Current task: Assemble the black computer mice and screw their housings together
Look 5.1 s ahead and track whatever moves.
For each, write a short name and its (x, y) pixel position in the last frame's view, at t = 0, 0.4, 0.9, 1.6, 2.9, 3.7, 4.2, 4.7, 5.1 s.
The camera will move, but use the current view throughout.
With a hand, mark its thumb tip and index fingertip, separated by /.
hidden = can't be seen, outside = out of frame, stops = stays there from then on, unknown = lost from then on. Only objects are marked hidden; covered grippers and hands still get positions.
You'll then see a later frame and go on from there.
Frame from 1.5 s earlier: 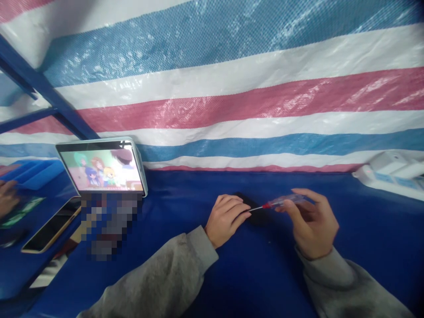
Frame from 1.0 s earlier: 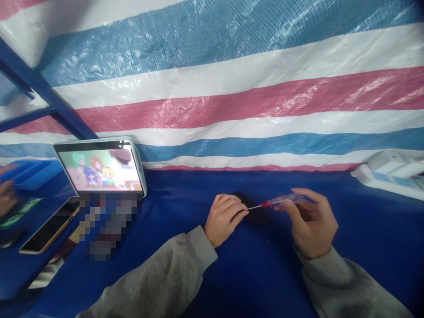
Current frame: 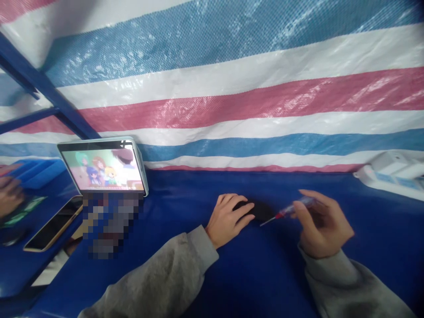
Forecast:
screwdriver with clear blue and red handle: (288, 211) (279, 204) (278, 206) (274, 214) (287, 199) stops
left hand: (254, 216)/(255, 206) (253, 215)/(253, 208) (253, 213)/(249, 213) (255, 216)/(248, 216) (252, 219)/(261, 211) stops
right hand: (292, 202)/(301, 191) (290, 202)/(302, 192) (285, 205)/(297, 194) (278, 217)/(285, 204) (284, 198)/(303, 180) (290, 202)/(303, 187) (291, 204)/(303, 190) unknown

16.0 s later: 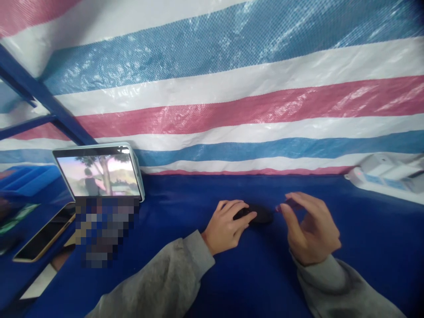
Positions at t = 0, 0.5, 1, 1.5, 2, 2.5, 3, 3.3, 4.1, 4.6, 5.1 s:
right hand: (282, 206)/(292, 196) (288, 208)/(297, 190) (282, 206)/(292, 194) (286, 206)/(293, 193) (281, 207)/(292, 194) (286, 207)/(294, 191) (283, 206)/(296, 193) (285, 206)/(291, 191) (283, 206)/(294, 193) (285, 207)/(296, 190) (284, 205)/(300, 185)

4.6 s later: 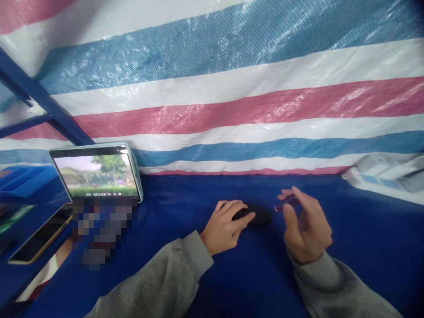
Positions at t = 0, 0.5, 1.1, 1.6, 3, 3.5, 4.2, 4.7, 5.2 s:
black computer mouse: (254, 214) (254, 214) (250, 210) (242, 206) (252, 214) stops
screwdriver with clear blue and red handle: (280, 207) (280, 205) (274, 217) (269, 223) stops
left hand: (244, 222)/(256, 216) (244, 222)/(256, 215) (244, 219)/(251, 205) (235, 204)/(241, 198) (236, 210)/(244, 211) (237, 205)/(238, 209) (237, 206)/(238, 210) (242, 213)/(247, 209) (247, 224)/(252, 210)
right hand: (283, 207)/(293, 190) (282, 205)/(297, 186) (270, 205)/(271, 194) (267, 204)/(268, 191) (250, 223)/(253, 204) stops

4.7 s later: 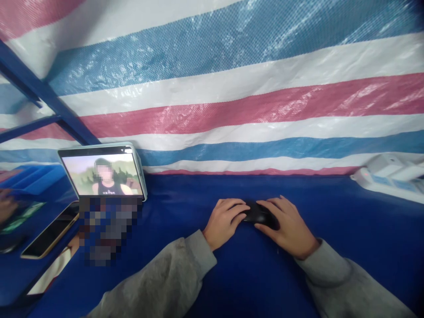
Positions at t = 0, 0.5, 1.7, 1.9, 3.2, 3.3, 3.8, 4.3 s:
black computer mouse: (258, 214) (258, 214) (257, 215) (256, 210) (263, 222) (263, 222) (260, 217) (260, 218)
screwdriver with clear blue and red handle: (275, 224) (275, 224) (275, 224) (277, 222) (284, 210) (285, 209) (287, 204) (284, 204)
left hand: (246, 213)/(251, 210) (251, 224)/(256, 210) (250, 226)/(258, 211) (248, 222)/(256, 207) (259, 234)/(265, 218) (259, 234)/(265, 218) (255, 228)/(261, 213) (257, 229)/(261, 214)
right hand: (256, 223)/(257, 203) (257, 222)/(258, 203) (279, 202)/(278, 197) (274, 210)/(274, 202) (284, 208)/(294, 192) (285, 207)/(298, 191) (287, 208)/(303, 192) (282, 205)/(295, 190)

